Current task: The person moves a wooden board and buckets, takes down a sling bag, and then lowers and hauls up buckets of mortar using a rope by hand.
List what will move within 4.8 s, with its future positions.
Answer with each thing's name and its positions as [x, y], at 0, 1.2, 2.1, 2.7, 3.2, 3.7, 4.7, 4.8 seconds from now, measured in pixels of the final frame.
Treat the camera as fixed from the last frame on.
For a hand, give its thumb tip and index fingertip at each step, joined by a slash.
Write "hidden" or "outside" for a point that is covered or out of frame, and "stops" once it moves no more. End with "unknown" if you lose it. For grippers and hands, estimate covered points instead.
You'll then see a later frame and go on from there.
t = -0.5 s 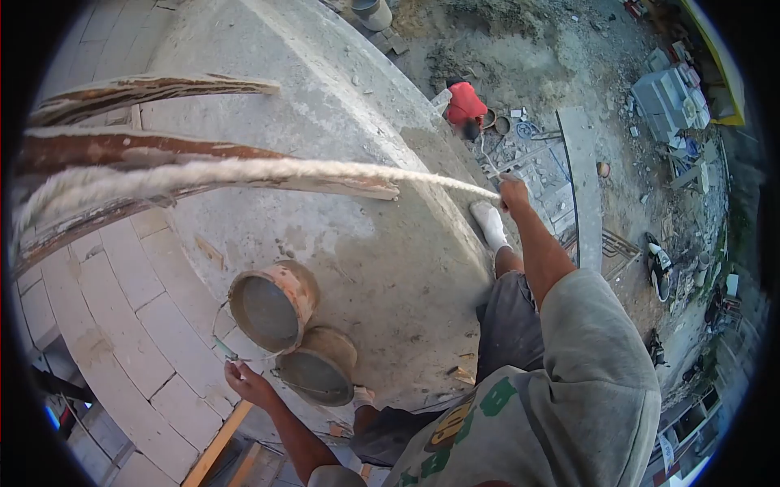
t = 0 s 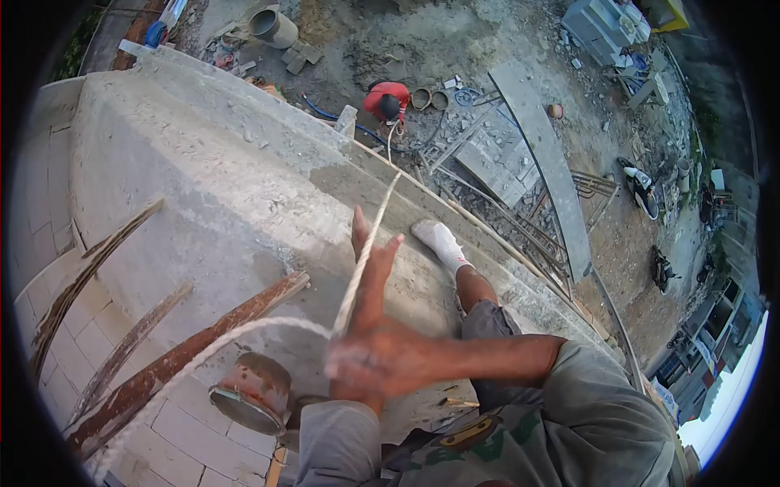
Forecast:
white rope: [346, 307] [416, 220] [433, 248] hidden hidden hidden hidden hidden
orange-rimmed mortar bucket: hidden [419, 124] [405, 135] [511, 294] [476, 469] [330, 479] [317, 394] [317, 394]
left hand: [396, 233]/[367, 212] [423, 200]/[425, 206] [353, 306]/[393, 307] unknown
right hand: [344, 368]/[340, 366] [367, 294]/[369, 277] [449, 124]/[443, 142] unknown

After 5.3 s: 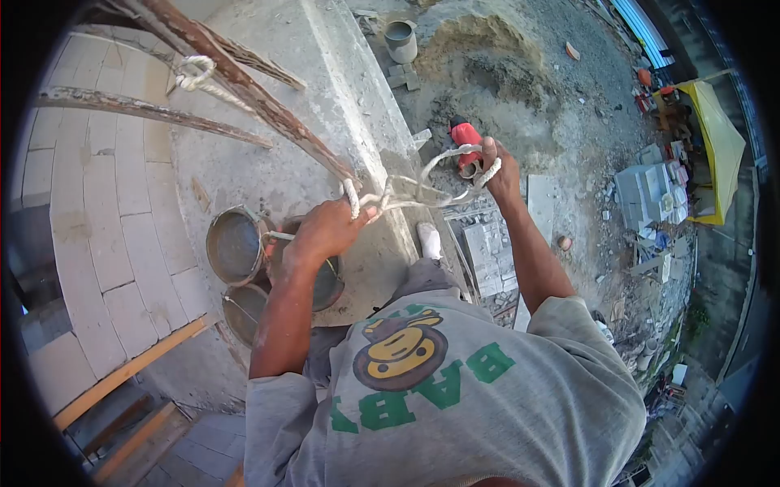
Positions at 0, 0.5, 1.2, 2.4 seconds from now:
white rope: [408, 192] [448, 181] [423, 169] [435, 162]
left hand: [371, 210]/[349, 208] [433, 150]/[439, 159] [434, 165]/[432, 177] [444, 155]/[438, 171]
right hand: [487, 140]/[483, 149] [510, 180]/[512, 178] [457, 225]/[457, 229] [452, 226]/[452, 231]

